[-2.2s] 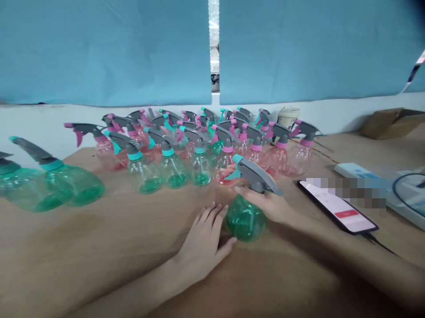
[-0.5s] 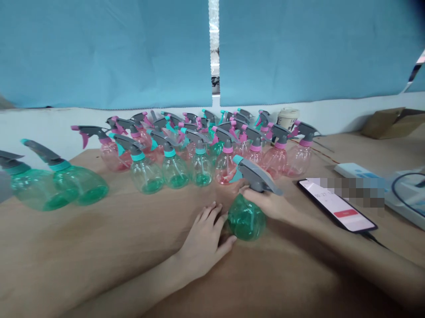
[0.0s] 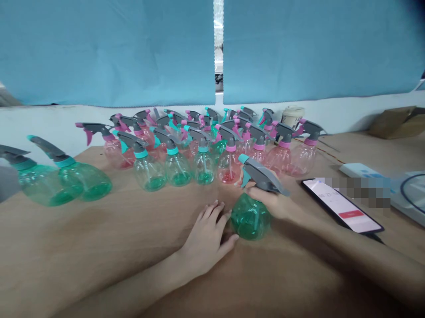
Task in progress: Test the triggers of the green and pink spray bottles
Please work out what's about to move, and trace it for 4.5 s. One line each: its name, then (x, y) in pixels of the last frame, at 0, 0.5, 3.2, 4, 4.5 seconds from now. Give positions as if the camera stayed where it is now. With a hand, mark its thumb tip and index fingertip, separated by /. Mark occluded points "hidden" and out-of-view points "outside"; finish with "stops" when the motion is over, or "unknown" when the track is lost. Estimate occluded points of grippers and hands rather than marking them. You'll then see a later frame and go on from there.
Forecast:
right hand: (247, 191)/(243, 185) (242, 188)/(234, 171) unknown

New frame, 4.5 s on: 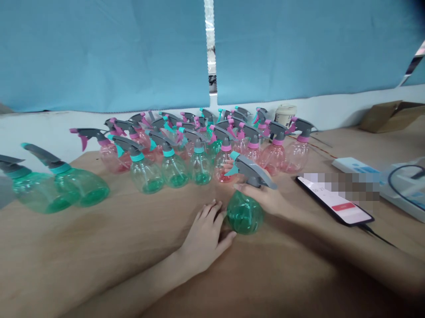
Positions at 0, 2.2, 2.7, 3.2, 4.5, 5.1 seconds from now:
green spray bottle: hidden (247, 204) (247, 204) (252, 194) (252, 197) (247, 198)
left hand: (234, 234)/(228, 212) (234, 234)/(230, 213) (233, 234)/(229, 213) (234, 234)/(229, 213) (234, 234)/(230, 212) (229, 231)/(225, 200)

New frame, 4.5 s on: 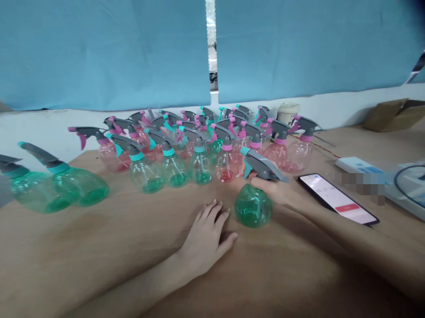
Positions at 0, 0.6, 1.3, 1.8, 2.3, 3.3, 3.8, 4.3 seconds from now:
green spray bottle: (254, 198) (249, 199) (97, 246) (101, 199) (112, 186) (112, 177) stops
green spray bottle: (145, 171) (145, 171) (145, 171) (145, 171) (144, 178) (196, 217) (257, 213) (252, 207)
left hand: (235, 235)/(231, 213) (230, 233)/(226, 201) (118, 250)/(100, 221) (106, 204)/(88, 188) (114, 184)/(100, 175) (201, 248)/(185, 206) (270, 251)/(249, 200) (234, 233)/(230, 212)
right hand: (250, 181)/(249, 178) (241, 181)/(236, 179) (49, 229)/(70, 221) (110, 158)/(118, 145) (117, 156)/(132, 146) (175, 216)/(185, 194) (249, 197)/(248, 181) (249, 190)/(244, 180)

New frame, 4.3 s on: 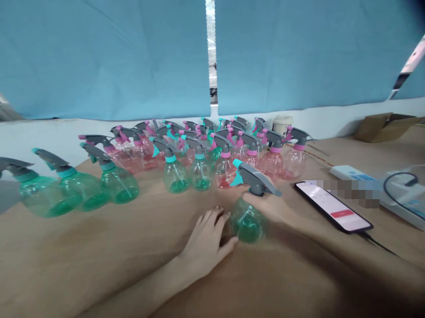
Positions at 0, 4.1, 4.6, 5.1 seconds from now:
green spray bottle: (250, 212) (243, 202) stops
left hand: (233, 239)/(229, 217) (225, 233)/(223, 214) stops
right hand: (246, 194)/(241, 185) (236, 186)/(236, 190) stops

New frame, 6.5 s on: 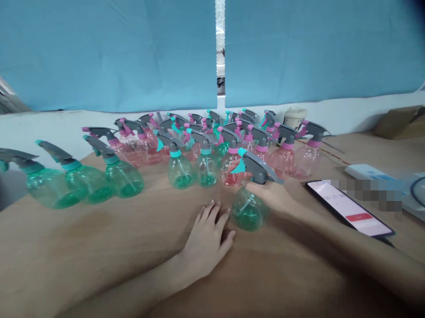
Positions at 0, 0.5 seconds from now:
right hand: (246, 184)/(248, 189) (245, 183)/(241, 181)

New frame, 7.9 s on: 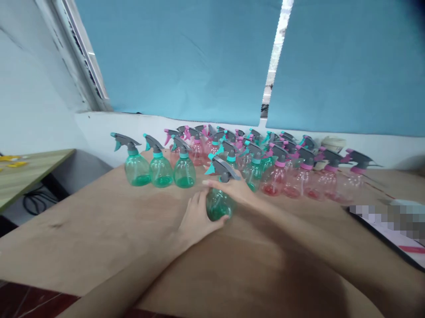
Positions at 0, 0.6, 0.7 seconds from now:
green spray bottle: (220, 196) (208, 176) (206, 175)
left hand: (224, 216)/(211, 189) (199, 195)/(196, 185) (197, 196)/(196, 187)
right hand: (210, 183)/(211, 167) (202, 176)/(211, 167) (201, 174)/(211, 164)

